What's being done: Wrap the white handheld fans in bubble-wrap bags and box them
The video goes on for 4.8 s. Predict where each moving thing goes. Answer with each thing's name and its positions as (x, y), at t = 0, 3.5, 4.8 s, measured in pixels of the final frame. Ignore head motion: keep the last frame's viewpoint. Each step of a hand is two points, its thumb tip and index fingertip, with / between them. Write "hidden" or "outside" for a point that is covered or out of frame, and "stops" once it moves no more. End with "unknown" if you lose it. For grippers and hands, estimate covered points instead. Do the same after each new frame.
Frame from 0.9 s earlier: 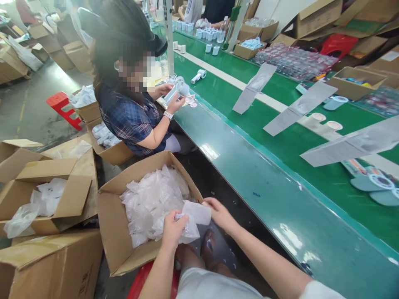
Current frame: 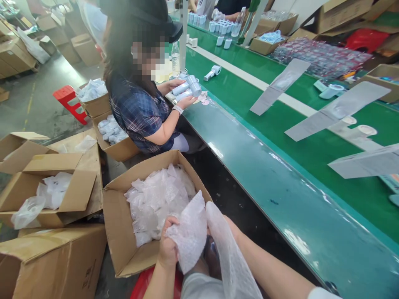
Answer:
stack of bubble-wrap bags: (212, 245) (231, 243) (210, 234)
left hand: (185, 236)/(178, 227) (197, 212)/(200, 203) (174, 190)/(172, 189)
right hand: (206, 211)/(201, 214) (239, 235)/(234, 227) (211, 233)/(208, 230)

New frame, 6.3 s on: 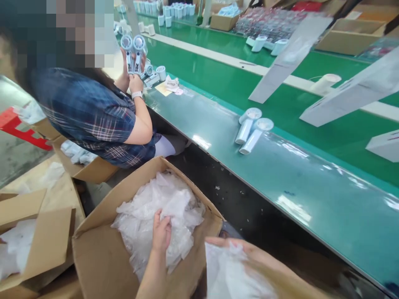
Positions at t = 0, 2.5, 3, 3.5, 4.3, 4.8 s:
stack of bubble-wrap bags: (236, 274) outside outside stops
white handheld fan: (257, 135) (261, 126) outside hidden hidden hidden
left hand: (168, 216)/(163, 209) (269, 138)/(252, 138) outside outside unknown
right hand: (239, 269)/(228, 256) outside outside unknown

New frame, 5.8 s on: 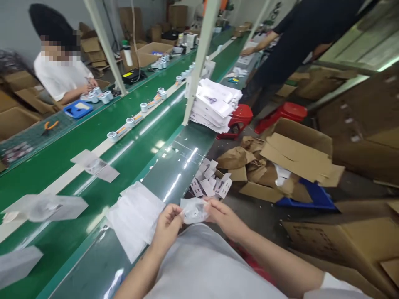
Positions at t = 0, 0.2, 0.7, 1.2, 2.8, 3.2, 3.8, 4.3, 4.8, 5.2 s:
white handheld fan: (194, 212) (199, 210) (213, 189) (225, 172) hidden hidden hidden hidden hidden hidden
white handheld fan: outside outside outside outside outside outside outside outside (166, 186) (174, 209)
bubble-wrap bag: (193, 210) (200, 208) (213, 189) (224, 172) hidden hidden hidden hidden hidden hidden
bubble-wrap bag: hidden hidden hidden hidden hidden hidden hidden hidden (145, 204) (150, 198)
white fan box: hidden hidden (210, 185) (227, 170) (172, 164) (163, 152) (147, 137) (148, 130) stops
left hand: (183, 215)/(182, 215) (204, 224)/(197, 205) unknown
right hand: (205, 204)/(203, 209) (205, 216)/(203, 223) (208, 175)/(209, 175) (239, 164)/(238, 167) (187, 161)/(180, 156) (172, 142)/(168, 145) (149, 129)/(147, 126) (153, 214)/(155, 212) (158, 187)/(159, 187) (168, 204)/(164, 206)

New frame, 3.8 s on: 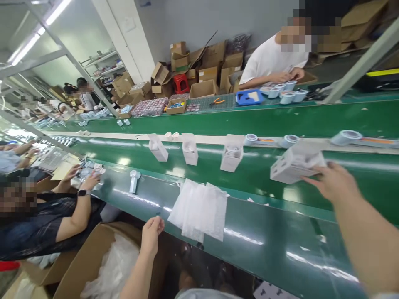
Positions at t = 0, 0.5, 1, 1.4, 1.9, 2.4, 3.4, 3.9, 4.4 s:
white handheld fan: (134, 181) (139, 178) (245, 226) (232, 249) (230, 260) outside outside outside outside
bubble-wrap bag: hidden hidden (212, 205) (222, 210) (228, 211) (238, 229) outside outside outside
white fan box: (296, 164) (322, 162) stops
left hand: (158, 213)/(160, 219) (143, 185)/(140, 189) (207, 235)/(210, 231) (215, 225)/(216, 229) (214, 224)/(217, 228) (230, 288)/outside unknown
right hand: (324, 163)/(324, 157) (211, 222)/(213, 223) (241, 217)/(241, 218) (232, 242)/(225, 234) (231, 243)/(229, 234) (253, 279)/(258, 275) outside outside outside

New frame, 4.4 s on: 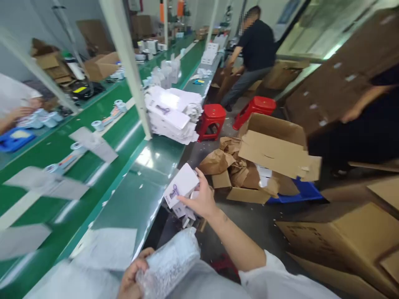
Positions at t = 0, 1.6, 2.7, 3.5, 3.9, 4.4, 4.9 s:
white handheld fan: (171, 261) hidden (72, 244) hidden hidden hidden hidden
white handheld fan: outside outside outside outside outside (53, 273) (135, 280)
bubble-wrap bag: (170, 263) hidden (72, 244) hidden hidden hidden hidden
bubble-wrap bag: hidden hidden hidden hidden hidden outside (106, 258)
white fan box: (181, 186) (107, 216) (92, 220) outside outside stops
left hand: (151, 278)/(147, 277) (74, 237)/(79, 222) (72, 274)/(78, 263) outside outside outside (119, 278)/(127, 274)
right hand: (181, 198)/(194, 176) (117, 231)/(104, 216) (87, 245)/(81, 224) outside outside (43, 283)/(57, 265) (133, 275)/(132, 263)

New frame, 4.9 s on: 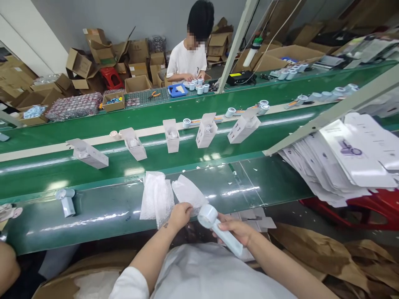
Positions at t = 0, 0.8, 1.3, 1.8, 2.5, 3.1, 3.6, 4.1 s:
white handheld fan: (219, 229) (226, 279) outside (243, 292) (258, 271) (240, 284) (210, 267) (183, 235)
bubble-wrap bag: (188, 193) (201, 223) (213, 267) (240, 267) (244, 265) (234, 275) (207, 268) (182, 230)
white fan box: hidden hidden hidden hidden hidden hidden (227, 226) (268, 256)
left hand: (190, 210)/(193, 214) (200, 250)/(204, 256) (216, 268)/(213, 270) (235, 280)/(232, 285) (235, 261)/(240, 267) (235, 281)/(229, 283) (200, 264)/(202, 266) (164, 227)/(166, 227)
right hand: (218, 226)/(208, 216) (220, 263)/(216, 245) (226, 291)/(225, 286) unknown

